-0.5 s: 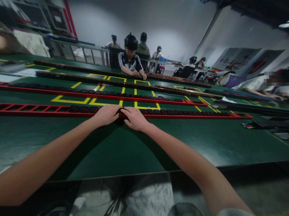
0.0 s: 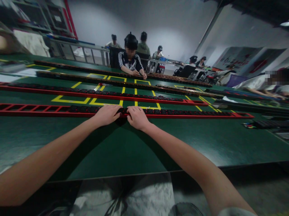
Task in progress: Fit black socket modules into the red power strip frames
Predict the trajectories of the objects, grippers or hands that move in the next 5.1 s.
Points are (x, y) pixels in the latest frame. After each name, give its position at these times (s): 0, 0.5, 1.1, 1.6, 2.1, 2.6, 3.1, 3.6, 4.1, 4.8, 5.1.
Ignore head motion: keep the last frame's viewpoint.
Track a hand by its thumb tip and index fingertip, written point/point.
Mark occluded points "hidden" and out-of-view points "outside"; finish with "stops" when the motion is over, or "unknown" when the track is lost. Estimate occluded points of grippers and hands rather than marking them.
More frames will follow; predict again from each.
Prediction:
black socket module: hidden hidden hidden hidden hidden hidden hidden (115, 112) (109, 112) stops
left hand: (121, 113)/(122, 109) (121, 113)/(122, 109) (113, 111)/(114, 108) (118, 112)/(118, 111) (119, 113)/(121, 110) (118, 113)/(120, 110) (120, 115)/(120, 111) (118, 117)/(116, 112) (116, 118)/(112, 110) stops
right hand: (128, 115)/(126, 113) (127, 116)/(124, 111) (127, 117)/(124, 111) (123, 119)/(118, 111) (124, 118)/(120, 113) (124, 120)/(119, 112) (124, 120)/(119, 111) (124, 120)/(118, 112) (123, 120)/(118, 112) (117, 118)/(113, 110) (115, 118)/(110, 110)

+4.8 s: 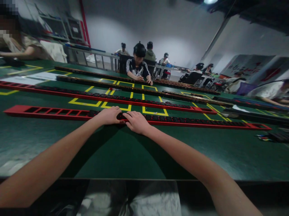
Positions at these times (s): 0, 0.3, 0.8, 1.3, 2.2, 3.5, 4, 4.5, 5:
left hand: (124, 121)/(120, 116) (123, 121)/(120, 116) (123, 121)/(121, 115) (124, 122)/(121, 115) (122, 121)/(120, 116) (113, 119)/(112, 112) (111, 116)/(112, 112) stops

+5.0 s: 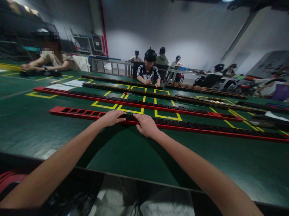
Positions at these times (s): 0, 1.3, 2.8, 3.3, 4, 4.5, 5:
right hand: (137, 124)/(133, 115) (137, 124)/(134, 117) (137, 124)/(133, 118) (137, 124)/(134, 118) (137, 125)/(134, 118) (136, 124)/(133, 118) (129, 123)/(127, 114)

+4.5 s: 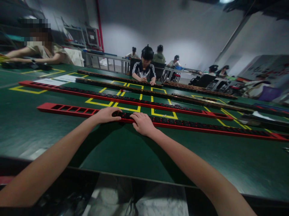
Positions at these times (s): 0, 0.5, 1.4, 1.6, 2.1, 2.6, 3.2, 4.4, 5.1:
right hand: (132, 122)/(129, 116) (125, 121)/(123, 112) (125, 121)/(120, 114) stops

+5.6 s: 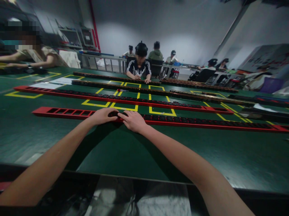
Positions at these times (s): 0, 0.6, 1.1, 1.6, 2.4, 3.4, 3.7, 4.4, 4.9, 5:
left hand: (118, 118)/(118, 113) (118, 117)/(118, 113) (118, 117)/(118, 113) (118, 118)/(118, 113) (113, 117)/(114, 113) (110, 117)/(112, 113) stops
right hand: (123, 121)/(118, 114) (123, 121)/(118, 114) (122, 121)/(118, 113) (122, 121)/(118, 113) (123, 120)/(118, 114) (112, 120)/(109, 113) (113, 119)/(109, 110) (112, 119)/(110, 115) stops

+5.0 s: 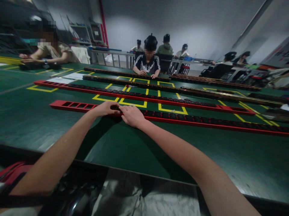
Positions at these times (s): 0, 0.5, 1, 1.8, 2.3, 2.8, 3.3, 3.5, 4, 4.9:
left hand: (121, 113)/(120, 110) (120, 113)/(121, 109) (121, 113)/(121, 109) (120, 113)/(121, 109) (120, 113)/(121, 109) (121, 113)/(121, 109) (112, 113)/(114, 108) stops
right hand: (121, 115)/(119, 109) (122, 115)/(119, 110) (121, 115)/(120, 110) (122, 116)/(118, 110) (122, 116)/(117, 109) (122, 116)/(119, 110) (120, 117)/(114, 109) (120, 119)/(112, 112) (120, 120)/(110, 113) (120, 120)/(111, 115)

